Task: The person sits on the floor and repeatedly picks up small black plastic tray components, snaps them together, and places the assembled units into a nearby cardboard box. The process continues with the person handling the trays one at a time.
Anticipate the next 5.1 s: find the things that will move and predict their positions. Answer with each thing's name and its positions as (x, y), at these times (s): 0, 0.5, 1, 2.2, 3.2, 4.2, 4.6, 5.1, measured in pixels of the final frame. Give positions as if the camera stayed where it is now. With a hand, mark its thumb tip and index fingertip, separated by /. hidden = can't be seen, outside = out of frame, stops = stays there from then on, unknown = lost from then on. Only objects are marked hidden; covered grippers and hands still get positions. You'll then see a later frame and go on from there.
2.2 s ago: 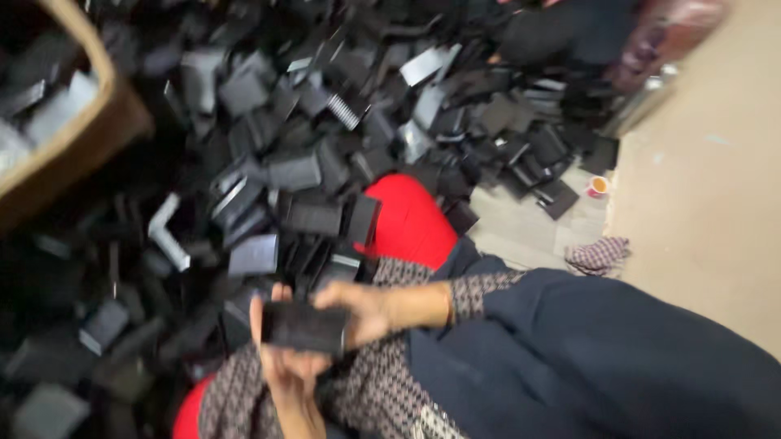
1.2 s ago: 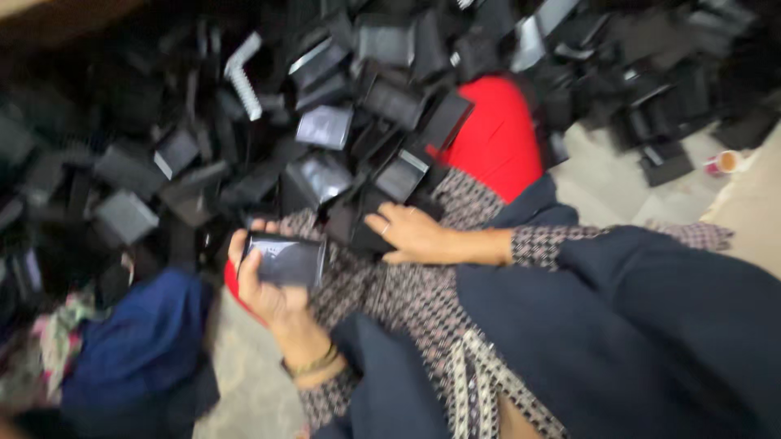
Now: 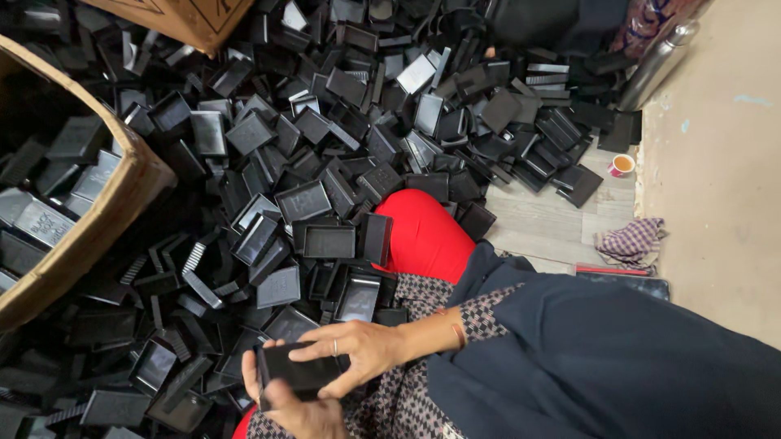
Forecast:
black plastic tray: (293, 372) (287, 390) hidden hidden hidden hidden hidden hidden
black plastic tray: (305, 366) (293, 383) hidden hidden hidden hidden hidden hidden
black plastic tray: hidden hidden (350, 363) (340, 359) (302, 342) (230, 358) hidden hidden
black plastic tray: hidden hidden hidden (338, 300) (308, 338) (222, 357) hidden hidden
black plastic tray: hidden hidden hidden hidden hidden hidden (316, 392) (330, 360)
left hand: (268, 386)/(252, 355) (283, 386)/(232, 371) (259, 427)/(258, 414) (302, 340)/(310, 322) (269, 353)/(264, 323) (232, 429)/(202, 401) (213, 436)/(217, 422) (282, 373)/(282, 356)
right hand: (332, 396)/(295, 354) (319, 367)/(297, 349) (208, 230)/(202, 217) (340, 295)/(318, 276) (331, 364)/(298, 323) (235, 351)/(204, 328) (216, 333)/(218, 318) (323, 328)/(316, 324)

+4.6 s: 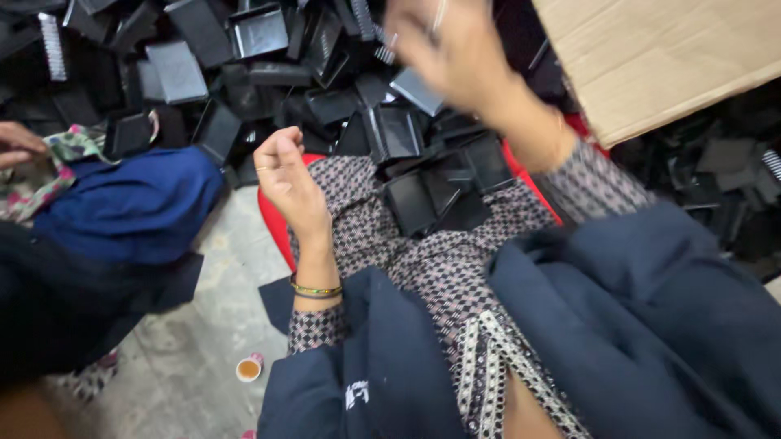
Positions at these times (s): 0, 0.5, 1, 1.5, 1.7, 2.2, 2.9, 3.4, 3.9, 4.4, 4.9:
black plastic tray: (412, 202) (410, 188) (330, 190) (381, 211) (378, 209) (370, 192) (374, 169) hidden hidden hidden hidden
black plastic tray: hidden hidden hidden (415, 155) (420, 147) (369, 165) (370, 167) hidden hidden hidden hidden
black plastic tray: hidden hidden hidden hidden hidden hidden hidden (398, 198) (373, 185) (334, 202) (376, 137)
black plastic tray: hidden hidden hidden hidden hidden hidden hidden hidden hidden (417, 180) (402, 150)
left hand: (284, 144)/(289, 136) (360, 155)/(364, 142) (321, 176)/(309, 160) (346, 155)/(388, 165) (355, 156)/(384, 161) (317, 146)/(359, 147) (309, 131)/(348, 144) (256, 134)/(264, 100) (380, 186)/(345, 150) (301, 184)/(302, 162) (386, 128)/(374, 108)
right hand: (393, 66)/(403, 54) (412, 157)/(412, 148) (400, 191)/(404, 171) (410, 153)/(408, 136) (430, 142)/(432, 125) (397, 179)/(392, 156) (387, 205)/(391, 161) (410, 31)/(409, 26) (394, 211)/(391, 201) (432, 196)/(429, 190) (394, 164)/(396, 135)

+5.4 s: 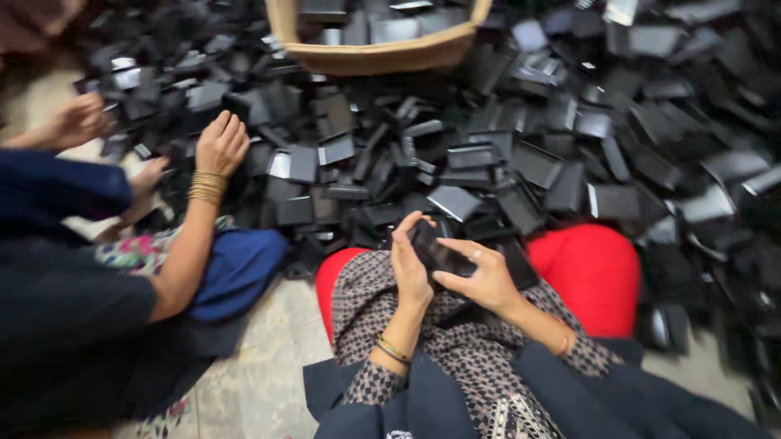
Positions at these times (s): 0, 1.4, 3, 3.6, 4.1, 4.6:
black plastic tray: hidden hidden hidden (426, 293) (402, 284) (436, 264)
left hand: (395, 235)/(417, 216) (394, 260)/(394, 247) (486, 329)/(478, 299) (435, 273)/(444, 261) (401, 255)/(415, 247) (441, 237)/(453, 231)
right hand: (438, 278)/(441, 242) (438, 260)/(439, 255) (492, 166)/(496, 129) (472, 226)/(476, 197) (626, 240)/(646, 233) (682, 248)/(761, 250)

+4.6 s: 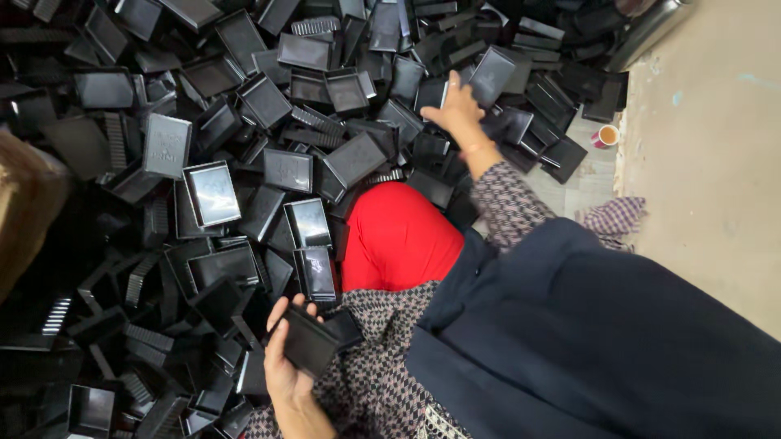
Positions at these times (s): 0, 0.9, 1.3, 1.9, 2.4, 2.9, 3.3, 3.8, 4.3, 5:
black plastic tray: (306, 341) (284, 375) (278, 393) (257, 412) (259, 402) (291, 386) (284, 397) (283, 385) (290, 376) (284, 380)
bunch of black plastic trays: (456, 95) (437, 81) (293, 347) (335, 350) (335, 350) hidden hidden hidden hidden hidden
bunch of black plastic trays: hidden hidden (469, 159) (462, 153) (426, 159) (327, 355) stops
bunch of black plastic trays: hidden hidden hidden hidden hidden (466, 204) (449, 193) (438, 180) (442, 171) (362, 156)
left hand: (282, 323)/(284, 300) (253, 359)/(254, 338) (250, 372)/(253, 349) (227, 394)/(227, 372) (222, 387)/(226, 365) (265, 360)/(272, 339) (246, 383)/(257, 354) (247, 371)/(260, 345) (257, 362)/(268, 337) (250, 365)/(263, 338)
right hand: (422, 113)/(456, 66) (435, 118)/(420, 91) (390, 271)/(349, 222) (456, 171)/(464, 125) (446, 179)/(435, 139) (477, 216)/(494, 193) (438, 213)/(450, 181) (412, 179)/(425, 183) (422, 179)/(415, 183) (362, 180)/(338, 167)

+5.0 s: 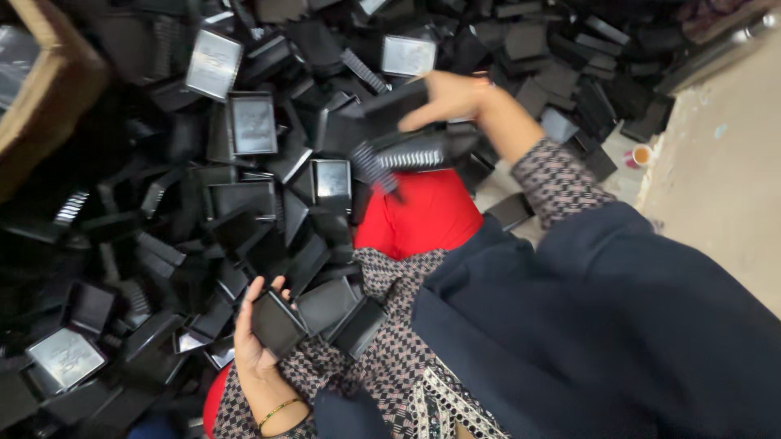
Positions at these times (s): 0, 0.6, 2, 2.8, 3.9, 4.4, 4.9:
black plastic tray: (276, 323) (275, 327) (271, 327) (227, 357) hidden (223, 357) (234, 357)
bunch of black plastic trays: (397, 122) (334, 249) hidden hidden hidden hidden hidden
bunch of black plastic trays: hidden (474, 162) (293, 253) (317, 321) hidden hidden hidden
bunch of black plastic trays: hidden hidden hidden (478, 118) (347, 291) stops
bunch of black plastic trays: hidden hidden hidden hidden (551, 139) (522, 145) (499, 130)
left hand: (246, 301)/(262, 278) (244, 303)/(258, 281) (238, 307)/(255, 284) (185, 340)/(203, 312) unknown
right hand: (401, 139)/(379, 122) (471, 149)/(493, 163) (398, 167)/(407, 132) (469, 150)/(480, 116) (557, 137)/(574, 154) (512, 154)/(532, 139) (496, 134)/(507, 121)

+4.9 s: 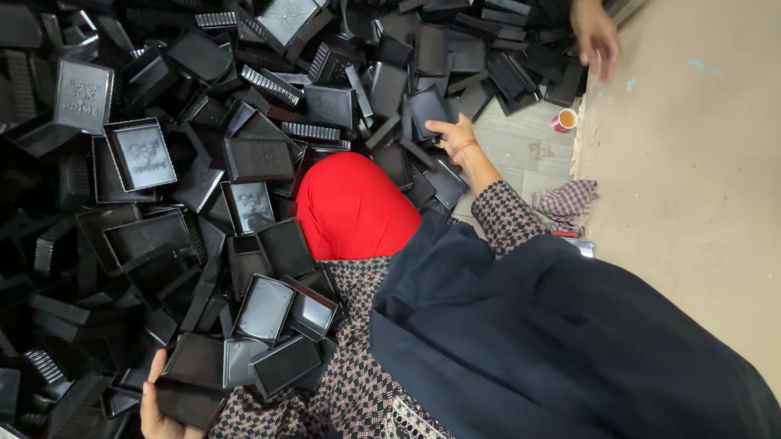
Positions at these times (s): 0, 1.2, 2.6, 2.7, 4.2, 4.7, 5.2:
black plastic tray: (189, 404) (194, 409) (187, 389) (187, 388) hidden (216, 349) (144, 426)
left hand: (144, 385)/(163, 351) (147, 391)/(163, 360) (192, 371)/(186, 357) (192, 370)/(187, 357) (190, 348)/(194, 329) (190, 330)/(191, 313) (149, 399)/(122, 407)
right hand: (425, 119)/(435, 104) (412, 133)/(413, 116) (427, 181)/(414, 161) (428, 177)/(414, 159) (408, 159)/(416, 160) (413, 122)/(414, 115) (243, 201)/(209, 193)

